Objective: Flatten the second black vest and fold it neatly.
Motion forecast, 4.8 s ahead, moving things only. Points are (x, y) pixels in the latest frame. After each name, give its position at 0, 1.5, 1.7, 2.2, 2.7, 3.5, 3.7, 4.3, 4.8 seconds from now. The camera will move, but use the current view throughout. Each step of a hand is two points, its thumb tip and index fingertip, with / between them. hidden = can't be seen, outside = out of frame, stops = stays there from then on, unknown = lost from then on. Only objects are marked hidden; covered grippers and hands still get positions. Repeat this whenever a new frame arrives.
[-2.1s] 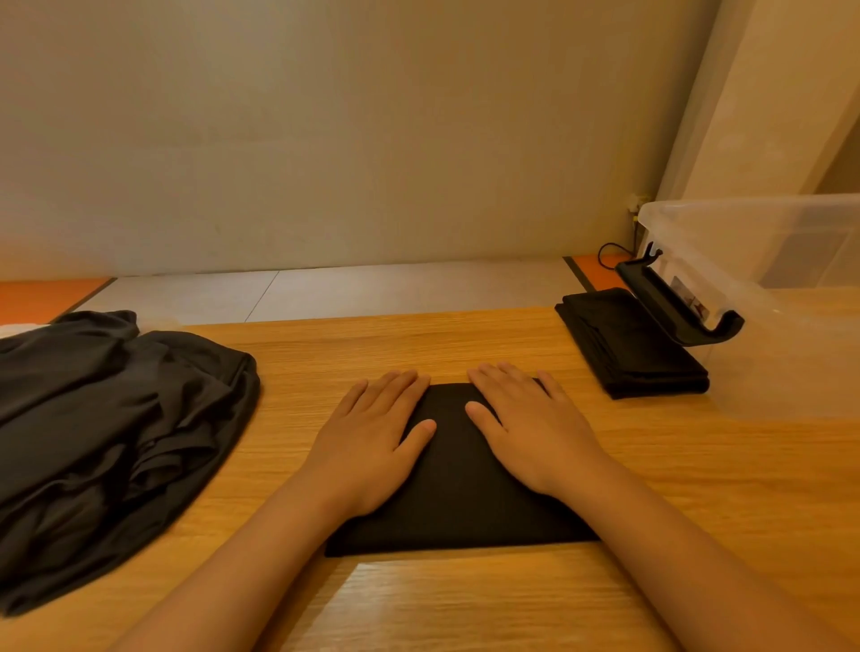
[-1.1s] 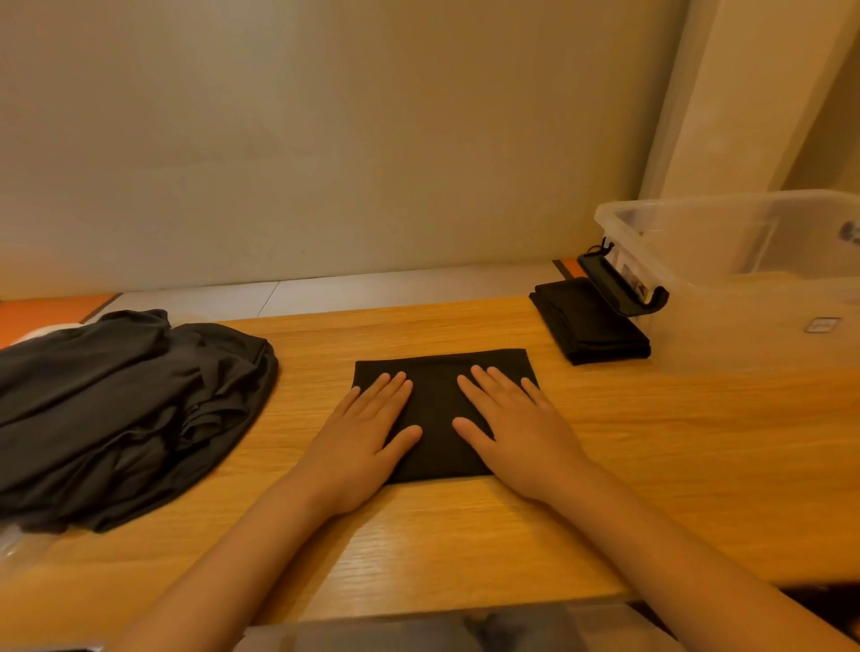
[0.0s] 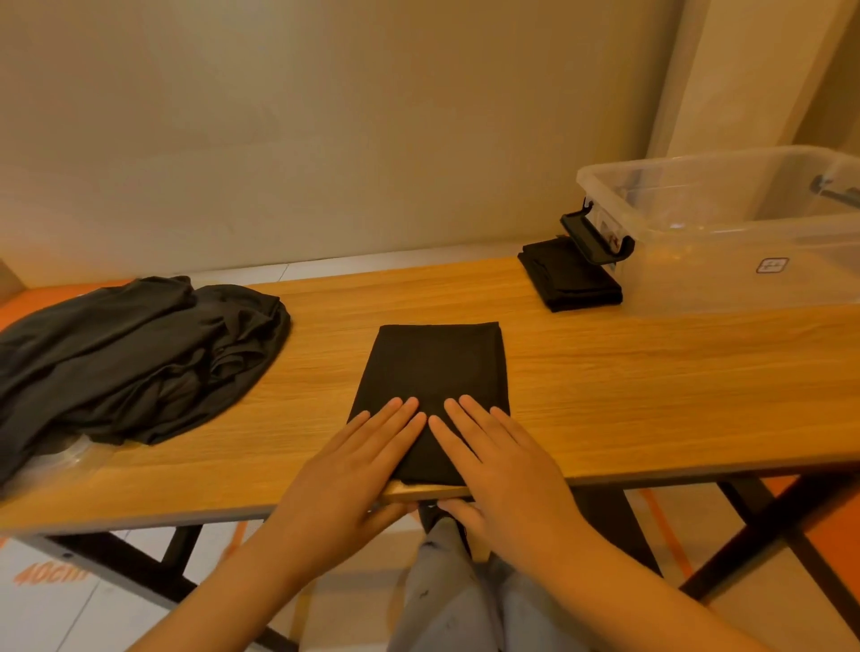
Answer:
black sleeveless vest: (433, 393) (429, 381) (428, 381) (427, 381) (424, 377) (431, 378) (425, 381) stops
left hand: (419, 497)/(421, 410) (377, 337)/(380, 344) (380, 340)/(381, 346) (379, 374)/(392, 355) (415, 347)/(425, 319) (430, 371)/(425, 336) (416, 373)/(405, 335) (406, 379)/(410, 335) (408, 377)/(413, 338)
right hand: (444, 531)/(442, 432) (467, 322)/(475, 324) (473, 326)/(482, 326) (484, 374)/(481, 362) (431, 341)/(425, 325) (431, 362)/(433, 327) (438, 364)/(446, 328) (424, 374)/(417, 336) (413, 373)/(415, 341)

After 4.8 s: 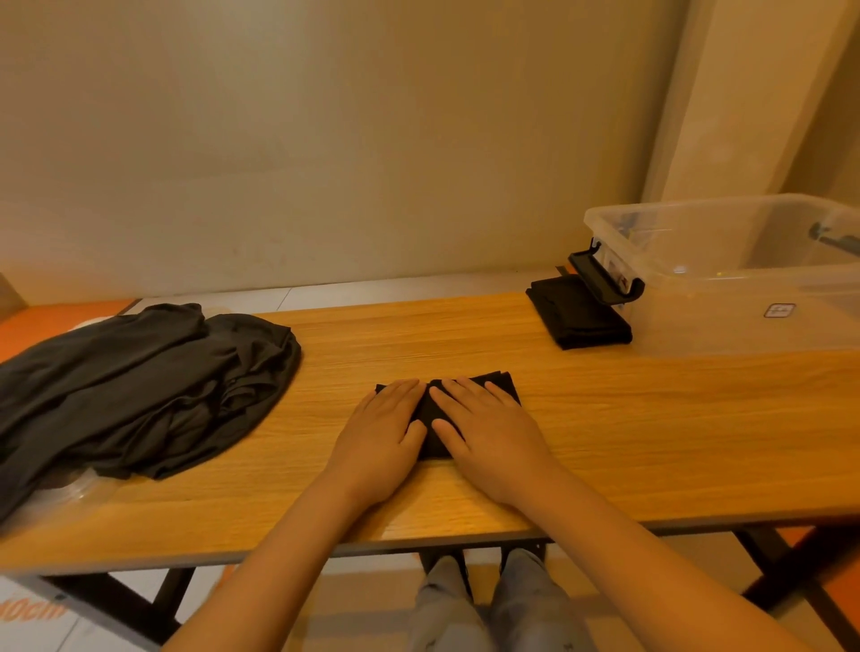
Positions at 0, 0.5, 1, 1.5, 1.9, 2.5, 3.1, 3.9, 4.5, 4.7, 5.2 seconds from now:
black sleeveless vest: (435, 417) (460, 454) (479, 500) (491, 536) (536, 585) (567, 312) (563, 304) (546, 286) (555, 294) (553, 301) (557, 302)
left hand: (422, 415)/(426, 373) (428, 433)/(394, 396) (442, 488)/(422, 420) (451, 522)/(517, 558) (516, 521)/(548, 534) (553, 291)/(549, 303) (544, 290)/(542, 299) (525, 270)/(526, 274) (532, 271)/(534, 281) (530, 281)/(529, 290) (527, 277)/(523, 279)
right hand: (430, 412)/(429, 376) (512, 458)/(500, 439) (499, 519)/(479, 530) (503, 572)/(491, 553) (546, 621)/(529, 587) (574, 331)/(579, 333) (572, 318)/(588, 317) (559, 305)/(567, 301) (582, 308)/(601, 308) stops

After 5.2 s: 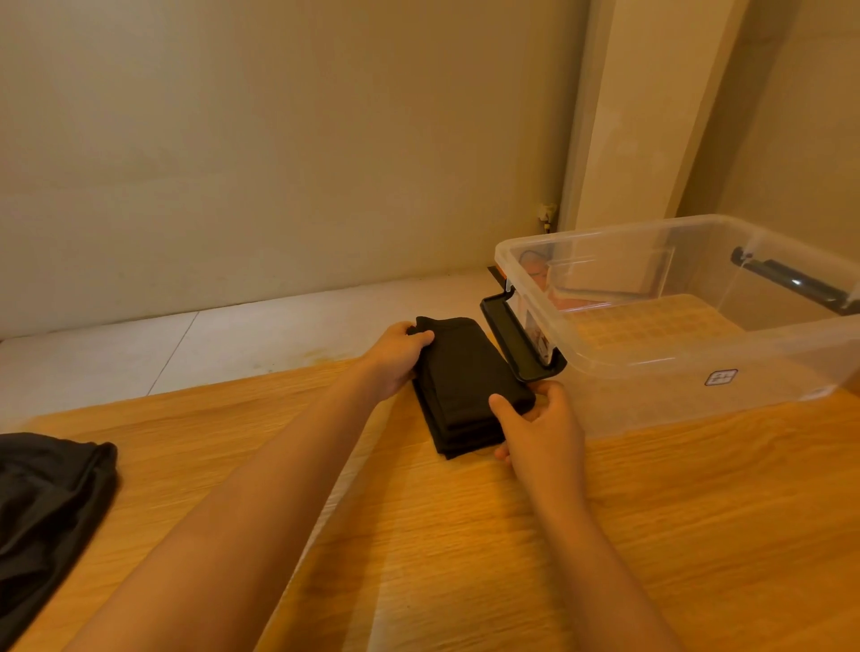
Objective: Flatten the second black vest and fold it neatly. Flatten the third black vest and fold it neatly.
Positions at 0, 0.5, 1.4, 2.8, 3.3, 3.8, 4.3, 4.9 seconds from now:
black sleeveless vest: (468, 372) (471, 379) (462, 370) (485, 365) stops
black sleeveless vest: (40, 514) (40, 514) (40, 514) (40, 514) outside outside outside (250, 379)
left hand: (432, 335)/(430, 333) (451, 320)/(461, 292) (414, 359)/(395, 343) outside outside outside unknown
right hand: (500, 390)/(526, 378) (490, 396)/(487, 381) (424, 422)/(446, 392) outside outside outside outside outside

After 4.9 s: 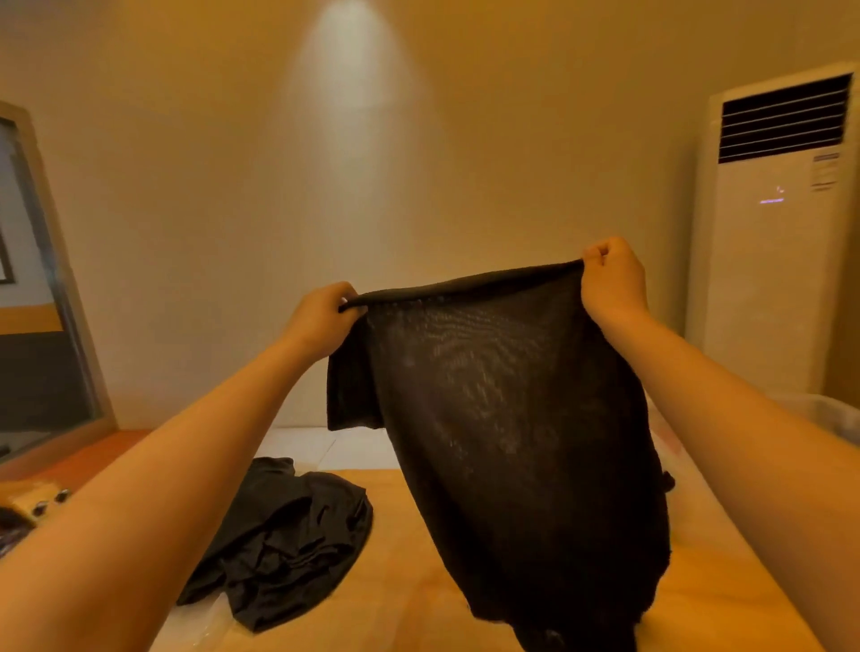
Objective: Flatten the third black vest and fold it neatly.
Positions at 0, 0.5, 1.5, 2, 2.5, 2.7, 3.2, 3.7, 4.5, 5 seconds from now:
black sleeveless vest: (517, 437) (456, 561) (490, 439) (462, 382) (452, 363) (464, 410) (442, 462) (490, 543) (460, 542) (475, 560)
left hand: (362, 304)/(361, 310) (408, 439)/(418, 449) (366, 306)/(354, 313) (325, 184)/(318, 190) (315, 144)/(316, 149) (367, 274)/(363, 277) (411, 308)/(414, 309) (482, 510)/(489, 484) (471, 633)/(471, 634) (354, 565)/(358, 568)
right hand: (596, 247)/(586, 260) (457, 478)/(459, 453) (543, 268)/(553, 280) (581, 151)/(591, 172) (605, 115)/(602, 136) (565, 242)/(565, 248) (517, 387)/(508, 401) (520, 544)/(523, 541) (548, 515)/(546, 495) (619, 535)/(610, 530)

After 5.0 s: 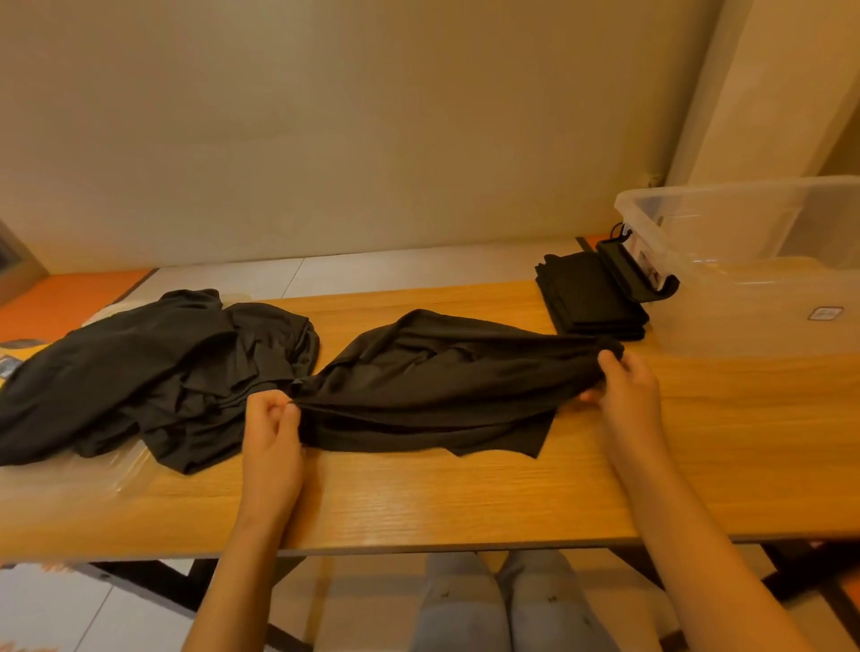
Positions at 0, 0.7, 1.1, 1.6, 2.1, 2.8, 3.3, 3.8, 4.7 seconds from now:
black sleeveless vest: (437, 387) (446, 400) (446, 401) (445, 400) (446, 399) (433, 413) (452, 456) (520, 440) (433, 91)
left hand: (292, 404)/(296, 407) (322, 418)/(319, 392) (318, 416)/(320, 391) (315, 414)/(320, 391) (313, 414)/(318, 391) (288, 413)/(291, 398) (175, 323)/(189, 303) (10, 163)/(0, 156) outside
right hand: (605, 349)/(593, 344) (594, 368)/(605, 333) (589, 403)/(561, 360) (580, 397)/(575, 371) (604, 396)/(589, 371) (613, 370)/(602, 375) (832, 205)/(795, 215) outside outside

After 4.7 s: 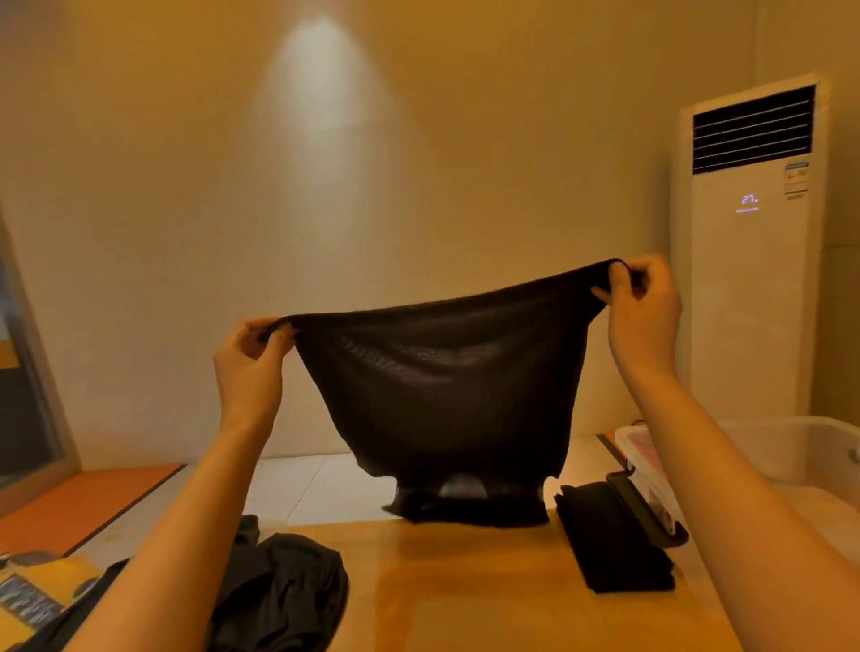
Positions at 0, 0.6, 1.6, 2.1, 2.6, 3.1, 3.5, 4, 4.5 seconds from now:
black sleeveless vest: (457, 403) (468, 635) outside outside outside (465, 622) (439, 377) (431, 581) outside
left hand: (285, 326)/(288, 318) (261, 600)/(275, 589) outside outside outside (308, 509)/(322, 512) (247, 299)/(260, 288) (229, 552)/(243, 538) outside
right hand: (617, 264)/(613, 273) (648, 524)/(640, 523) outside outside outside (578, 479)/(560, 475) (616, 261)/(606, 246) (628, 504)/(615, 490) outside

